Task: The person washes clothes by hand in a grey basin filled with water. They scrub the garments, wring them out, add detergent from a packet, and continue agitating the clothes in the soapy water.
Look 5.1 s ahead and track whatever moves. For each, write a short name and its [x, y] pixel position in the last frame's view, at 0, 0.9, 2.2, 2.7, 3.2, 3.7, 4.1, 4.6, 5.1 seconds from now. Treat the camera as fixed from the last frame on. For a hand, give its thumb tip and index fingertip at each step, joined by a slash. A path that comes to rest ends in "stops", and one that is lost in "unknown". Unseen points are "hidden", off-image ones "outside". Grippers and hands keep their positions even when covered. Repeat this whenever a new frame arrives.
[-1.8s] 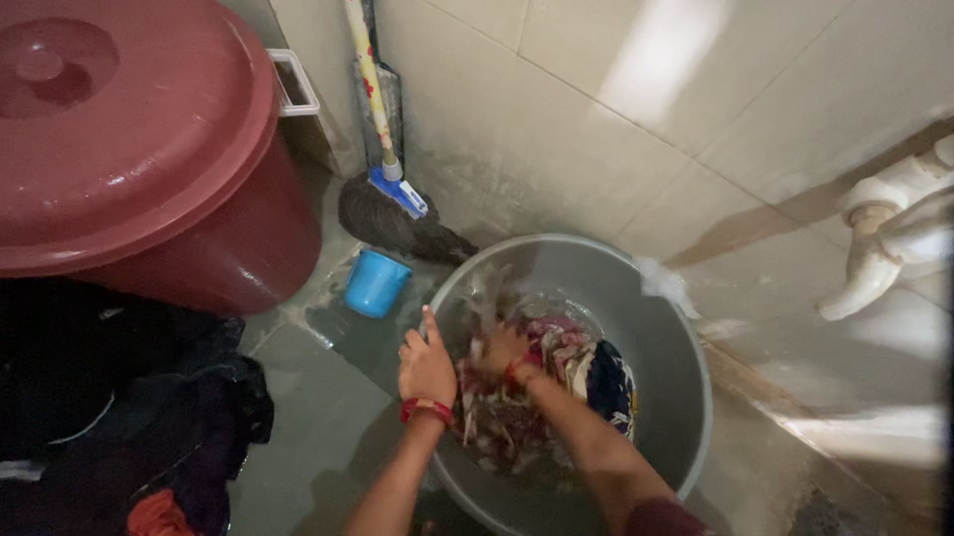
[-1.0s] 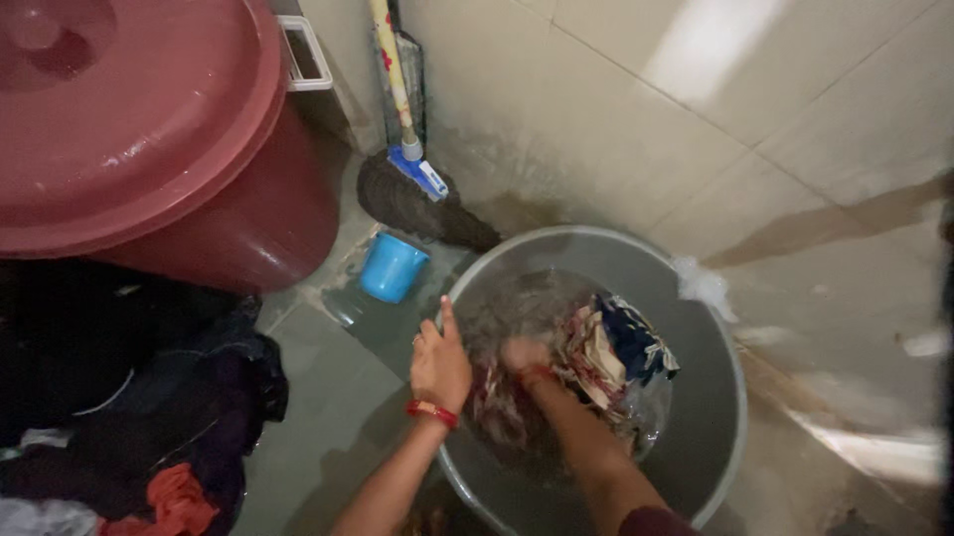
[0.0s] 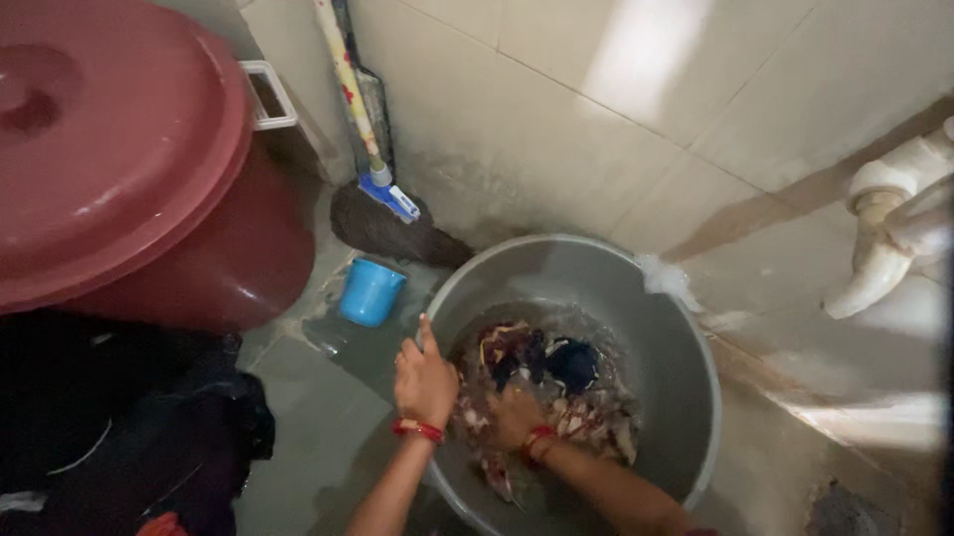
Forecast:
bundle of patterned wet clothes: [546, 395] [534, 397] [529, 407] [526, 401] [513, 396] [528, 401] [530, 386] [526, 386] [521, 407]
left hand: [440, 365]/[420, 316] [518, 413]/[533, 349] [573, 400]/[575, 362] [550, 390]/[538, 346] [549, 378]/[538, 332] [557, 393]/[519, 357] [532, 369]/[519, 333] [517, 355]/[523, 314] [549, 421]/[545, 359]
right hand: [477, 438]/[484, 396] [545, 382]/[557, 350] [554, 415]/[569, 376] [554, 383]/[563, 361] [530, 393]/[538, 411] [555, 384]/[569, 374] [550, 333]/[549, 310] [529, 450]/[528, 398] [546, 392]/[544, 367]

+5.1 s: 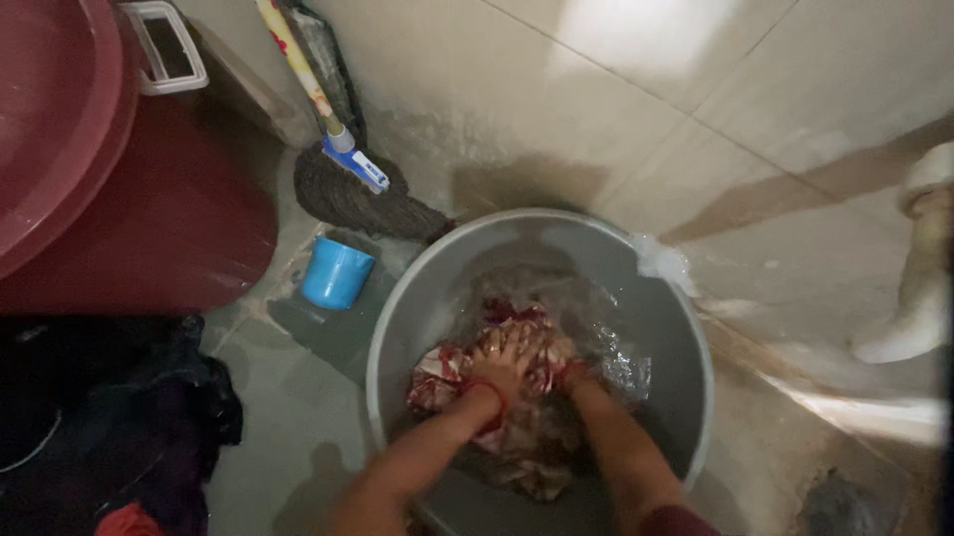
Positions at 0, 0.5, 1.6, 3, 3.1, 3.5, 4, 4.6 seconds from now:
bundle of patterned wet clothes: [510, 384] [528, 371] [523, 377] [537, 367] [540, 363] [538, 341] [524, 406] [538, 414]
left hand: [537, 402]/[534, 335] [518, 345]/[529, 325] [534, 358]/[532, 344] [521, 374]/[522, 339] [523, 362]/[517, 345] [529, 328]/[526, 315] [521, 462]/[539, 431] [561, 383]/[535, 361]
right hand: [537, 366]/[537, 339] [575, 413]/[558, 386] [523, 441]/[509, 427] [539, 380]/[545, 342] [550, 357]/[560, 334] [552, 344]/[557, 336] [521, 372]/[542, 360] [562, 426]/[582, 353]

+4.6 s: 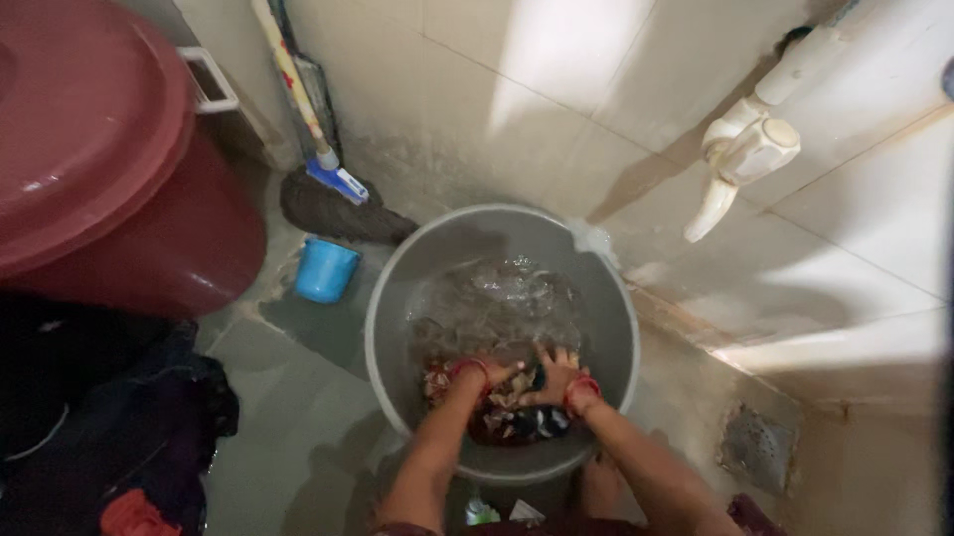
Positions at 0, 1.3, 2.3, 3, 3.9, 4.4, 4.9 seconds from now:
bundle of patterned wet clothes: [504, 399] [489, 363] [494, 357] [504, 360] [494, 368] [506, 355] [496, 348]
left hand: [522, 368]/[500, 355] [505, 391]/[516, 351] [475, 341]/[482, 324] [486, 383]/[497, 360] [500, 386]/[509, 339] [498, 362]/[502, 319] [502, 323]/[495, 309]
right hand: [525, 405]/[539, 343] [534, 327]/[533, 325] [511, 354]/[507, 344] [532, 316]/[546, 300] [523, 371]/[519, 334] [518, 345]/[530, 325] [507, 349]/[514, 340]

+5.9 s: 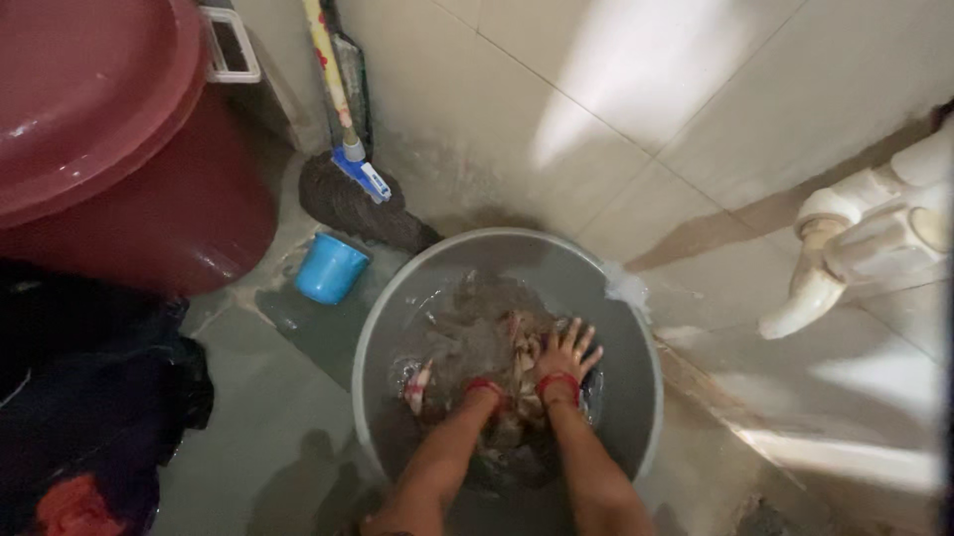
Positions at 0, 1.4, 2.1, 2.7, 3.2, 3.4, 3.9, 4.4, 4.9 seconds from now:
bundle of patterned wet clothes: [514, 384] [497, 385] [488, 381] [502, 380] [503, 371] [508, 389] [616, 354] [634, 373] [609, 318]
left hand: [513, 405]/[499, 380] [494, 419]/[478, 365] [514, 342]/[496, 307] [480, 391]/[469, 373] [491, 387]/[474, 354] [503, 413]/[491, 374] [609, 355]/[553, 270] [631, 399]/[605, 300] [612, 316]/[601, 270]
right hand: [534, 344]/[557, 326] [523, 389]/[527, 365] [505, 375]/[511, 343] [507, 401]/[534, 352] [515, 376]/[540, 349] [515, 401]/[522, 367] [654, 398]/[671, 331] [674, 451]/[691, 306] [631, 350]/[656, 290]

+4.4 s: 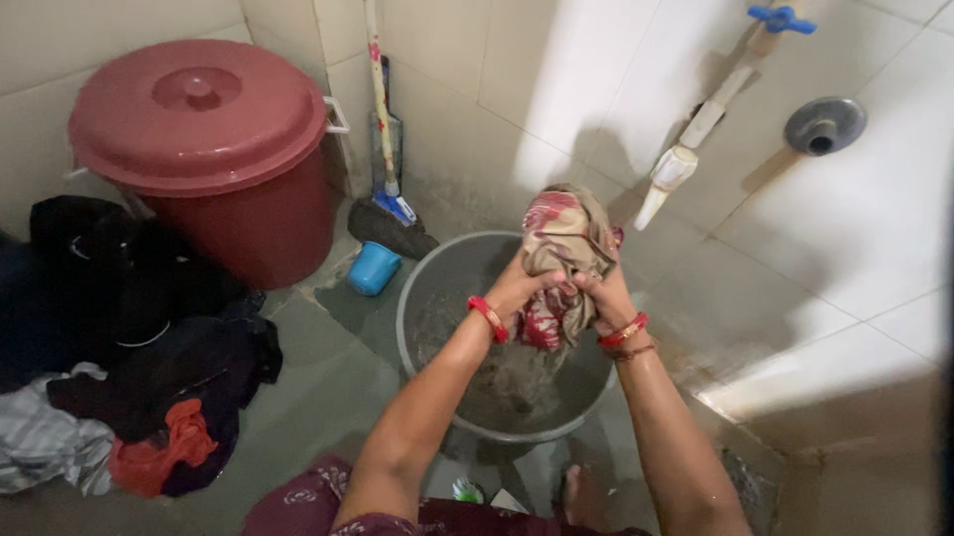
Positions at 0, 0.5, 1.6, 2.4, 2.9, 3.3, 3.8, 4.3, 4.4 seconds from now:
bundle of patterned wet clothes: [565, 261] [555, 244] [534, 284] [499, 301] [507, 294] [490, 297] [435, 252] [470, 254] [483, 251]
left hand: [564, 275]/[553, 234] [556, 239]/[551, 220] [534, 261]/[537, 253] [488, 276]/[503, 273] [475, 277]/[500, 271] [470, 280]/[494, 272] [410, 251]/[433, 235] [446, 243]/[473, 228] [452, 236]/[479, 220]
right hand: [576, 276]/[592, 220] [567, 256]/[579, 223] [555, 272]/[566, 256] [510, 283]/[537, 256] [549, 276]/[557, 247] [541, 277]/[544, 263] [519, 403]/[535, 394] [485, 448]/[476, 428] [485, 442]/[478, 423]

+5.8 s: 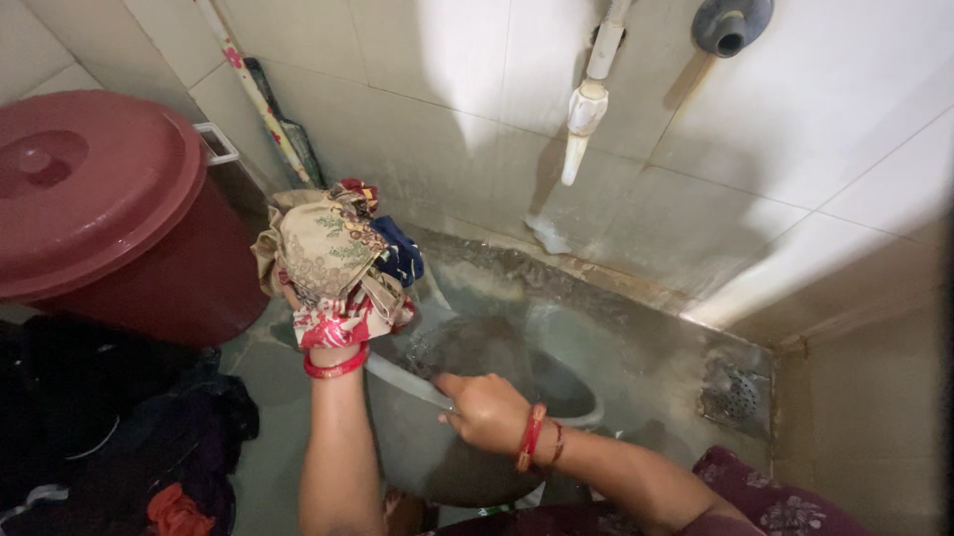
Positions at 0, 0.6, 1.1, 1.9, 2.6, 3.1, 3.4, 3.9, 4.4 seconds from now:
bundle of patterned wet clothes: [337, 261] [294, 264] [256, 285] [311, 273] [486, 349] [486, 349] [486, 349] [484, 352] [498, 362]
grey plastic basin: [477, 390] [462, 368] [489, 303] [493, 341] stops
left hand: [278, 268]/[307, 231] [241, 284]/[267, 240] [197, 302]/[222, 251] [257, 298]/[286, 254] [425, 262]/[420, 251] [402, 263]/[401, 254] [450, 286]/[440, 277] [535, 358]/[537, 333] [517, 343]/[514, 318]
right hand: [440, 415]/[440, 389] [475, 338]/[487, 323] [567, 249]/[565, 239] [457, 433]/[445, 412] [570, 111]/[598, 89] [576, 114]/[595, 97] [571, 116]/[586, 102] [560, 113]/[587, 113] [565, 108]/[591, 103]

